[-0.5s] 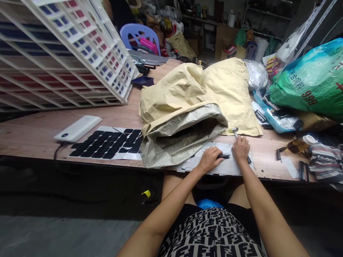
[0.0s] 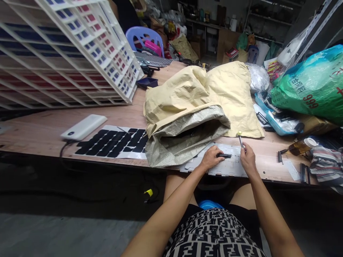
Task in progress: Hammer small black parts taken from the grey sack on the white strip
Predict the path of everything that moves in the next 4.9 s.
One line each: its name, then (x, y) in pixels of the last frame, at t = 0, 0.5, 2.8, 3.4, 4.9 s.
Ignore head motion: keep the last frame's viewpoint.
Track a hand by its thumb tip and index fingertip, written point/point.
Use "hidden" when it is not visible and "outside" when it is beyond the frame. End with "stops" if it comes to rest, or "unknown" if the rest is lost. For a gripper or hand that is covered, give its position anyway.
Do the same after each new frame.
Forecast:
small hammer with yellow-tipped head: (242, 145) (235, 164) (240, 138) stops
left hand: (224, 158)/(224, 154) (224, 157)/(224, 154) (198, 132)/(196, 131) (223, 156)/(222, 152) (222, 155)/(221, 153)
right hand: (242, 149)/(241, 143) (237, 168)/(234, 161) (240, 143)/(241, 138) stops

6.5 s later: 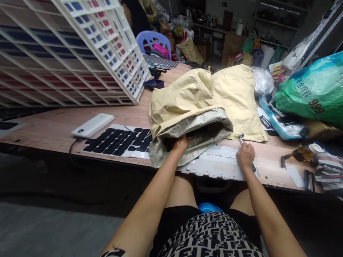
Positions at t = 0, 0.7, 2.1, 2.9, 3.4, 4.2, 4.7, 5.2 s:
small hammer with yellow-tipped head: (242, 144) (242, 144) (235, 168) (242, 144) stops
small black part: hidden (207, 146) (224, 156) (226, 156) (229, 193) hidden hidden hidden
right hand: (243, 148)/(244, 143) (243, 148)/(244, 143) (238, 172)/(235, 165) (244, 147)/(243, 142) stops

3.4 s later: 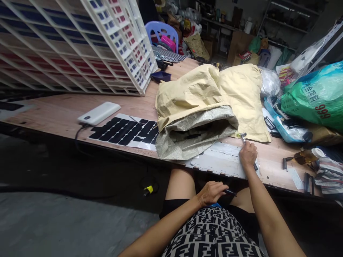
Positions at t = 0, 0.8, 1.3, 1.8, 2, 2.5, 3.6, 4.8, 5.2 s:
left hand: (224, 192)/(228, 188) (208, 148)/(210, 146) (196, 139)/(196, 137) (199, 141)/(200, 138) (222, 155)/(225, 153) (226, 158)/(227, 155) (227, 157)/(228, 154) unknown

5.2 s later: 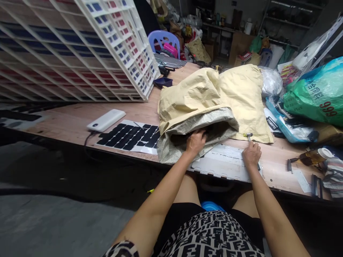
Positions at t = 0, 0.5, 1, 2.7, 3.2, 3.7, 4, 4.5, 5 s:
small hammer with yellow-tipped head: (250, 143) (250, 144) (251, 153) (251, 144) (251, 143) (251, 143) (251, 142) (250, 144) (252, 146)
small black part: hidden (227, 154) (231, 158) (234, 190) hidden hidden hidden hidden hidden
left hand: (206, 137)/(207, 134) (225, 155)/(226, 151) (230, 161)/(229, 157) (230, 190)/(231, 186) (218, 190)/(220, 188) (193, 134)/(188, 134) (207, 140)/(203, 137) (234, 161)/(230, 157) (230, 161)/(230, 157)
right hand: (249, 147)/(251, 142) (251, 147)/(251, 143) (251, 157)/(250, 152) (250, 146)/(252, 142) (251, 146)/(252, 142) (250, 146)/(252, 143) (250, 146)/(252, 143) (250, 147)/(251, 144) (253, 148)/(252, 143)

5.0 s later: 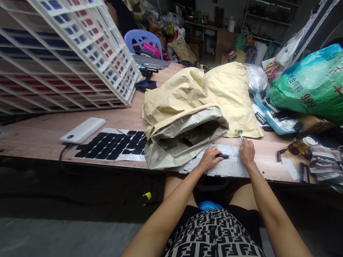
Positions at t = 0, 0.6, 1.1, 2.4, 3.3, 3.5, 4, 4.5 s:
small hammer with yellow-tipped head: (243, 141) (235, 164) (231, 161) (244, 140) (244, 140) (243, 141) (239, 157) (233, 163)
small black part: hidden hidden hidden hidden (217, 150) (223, 155) stops
left hand: (222, 158)/(222, 154) (223, 156)/(223, 154) (223, 155)/(223, 153) (218, 188)/(220, 184) (214, 151)/(216, 148) (222, 156)/(224, 153) stops
right hand: (244, 143)/(243, 139) (238, 168)/(235, 161) (234, 164)/(230, 158) (244, 143)/(245, 139) (243, 144)/(245, 139) (243, 144)/(244, 140) (241, 160)/(240, 153) (234, 167)/(231, 159)

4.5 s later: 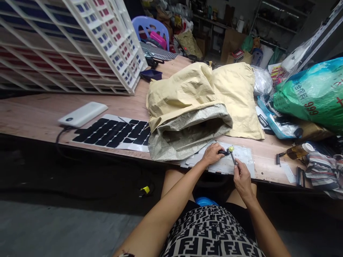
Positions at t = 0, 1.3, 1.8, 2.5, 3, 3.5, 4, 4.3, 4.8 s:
small hammer with yellow-tipped head: (235, 162) (242, 139) (242, 139) (241, 139) (242, 140) (242, 140) (241, 156) (235, 164) (233, 160)
left hand: (223, 155)/(225, 152) (212, 183)/(213, 185) (219, 167)/(219, 168) (202, 134)/(202, 128) (200, 136)/(200, 134) (226, 157)/(226, 152) stops
right hand: (235, 166)/(233, 159) (242, 142)/(243, 139) (242, 142)/(243, 138) (241, 143)/(243, 139) (242, 143)/(242, 140) (241, 144)/(243, 140) (242, 158)/(241, 152) (237, 168)/(235, 161) (235, 164)/(232, 158)

